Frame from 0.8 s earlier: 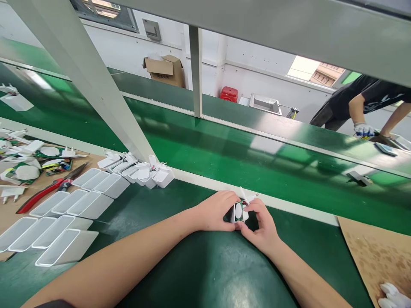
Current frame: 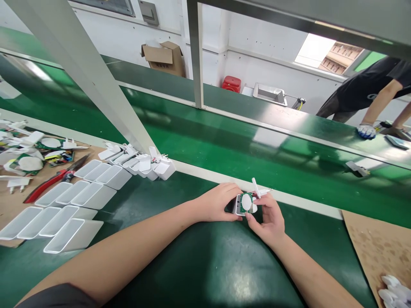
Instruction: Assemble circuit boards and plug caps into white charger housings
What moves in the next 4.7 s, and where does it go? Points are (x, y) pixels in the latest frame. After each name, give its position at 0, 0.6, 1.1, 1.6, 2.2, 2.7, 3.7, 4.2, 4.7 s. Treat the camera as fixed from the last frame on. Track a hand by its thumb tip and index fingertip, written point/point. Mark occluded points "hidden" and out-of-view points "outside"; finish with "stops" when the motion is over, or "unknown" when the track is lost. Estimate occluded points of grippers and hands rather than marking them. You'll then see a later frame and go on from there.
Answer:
left hand: (242, 221)/(244, 203) (238, 215)/(245, 200) (237, 212)/(243, 201) (236, 212)/(242, 201) (236, 211)/(243, 197) stops
right hand: (248, 213)/(255, 204) (247, 217)/(253, 209) (245, 218)/(248, 211) (244, 217)/(247, 211) (247, 216)/(252, 209) (246, 215)/(251, 208) (247, 217)/(253, 209) (247, 216)/(251, 209) (245, 216)/(250, 210)

